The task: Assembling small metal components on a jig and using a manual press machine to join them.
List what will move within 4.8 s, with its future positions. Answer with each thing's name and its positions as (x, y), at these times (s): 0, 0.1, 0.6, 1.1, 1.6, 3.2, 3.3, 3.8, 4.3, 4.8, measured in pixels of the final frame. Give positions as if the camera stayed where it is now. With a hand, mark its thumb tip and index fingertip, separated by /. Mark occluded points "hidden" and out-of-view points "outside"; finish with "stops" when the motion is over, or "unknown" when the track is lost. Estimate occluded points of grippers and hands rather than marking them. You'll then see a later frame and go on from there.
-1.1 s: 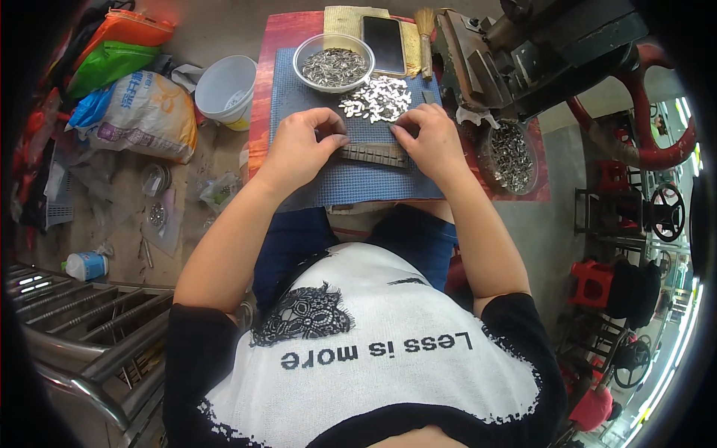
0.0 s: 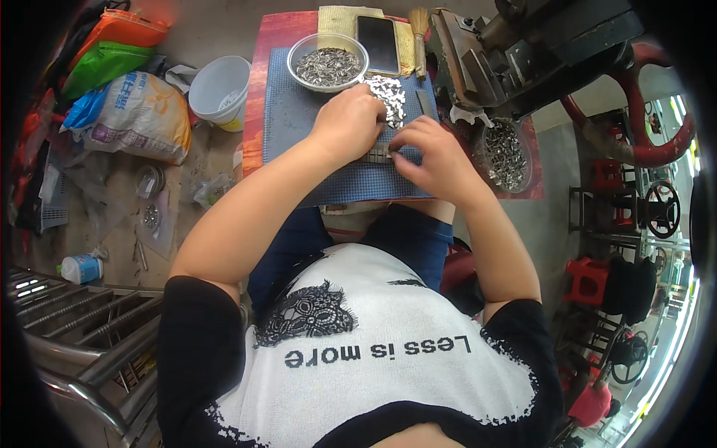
left hand: (378, 127)/(378, 119) (379, 125)/(378, 117) (344, 139)/(340, 133) (343, 151)/(342, 141) (358, 117)/(354, 112) (361, 119)/(357, 112) (360, 118)/(356, 113) (358, 148)/(354, 139) (362, 151)/(361, 145) (364, 118)/(361, 114)
right hand: (398, 158)/(397, 149) (402, 138)/(404, 130) (397, 127)/(398, 118) (386, 158)/(388, 148) (390, 157)/(389, 148) (406, 130)/(409, 125) (403, 130)/(406, 126) (396, 144)/(396, 135) (381, 156)/(378, 146) (404, 141)/(401, 132)

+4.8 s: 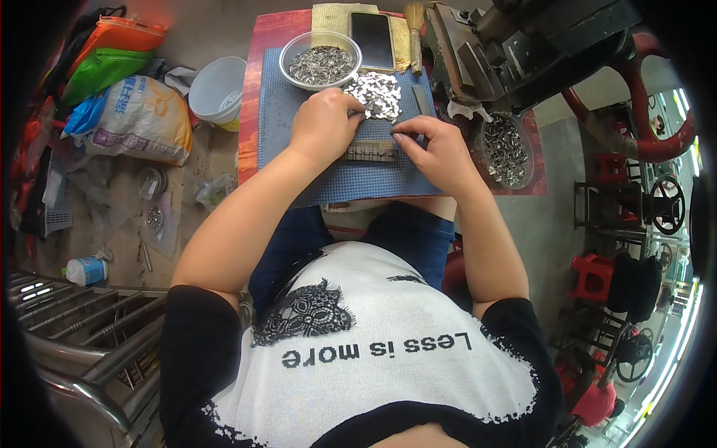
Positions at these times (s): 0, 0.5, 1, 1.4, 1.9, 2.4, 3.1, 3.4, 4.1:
slotted metal jig bar: (369, 151) (365, 152) (358, 150) (351, 151) (351, 144) (361, 153) stops
left hand: (359, 116)/(357, 112) (352, 134)/(345, 125) (331, 164)/(321, 150) (325, 160)/(318, 145) (325, 150)/(319, 136) (344, 239)/(359, 230) (306, 230)/(342, 235) (267, 218)/(315, 229) (312, 200)/(350, 216)
right hand: (400, 139)/(397, 129) (391, 149)/(393, 141) (373, 155)/(387, 148) (365, 151)/(382, 147) (373, 139)/(388, 138) (387, 137)/(394, 142) stops

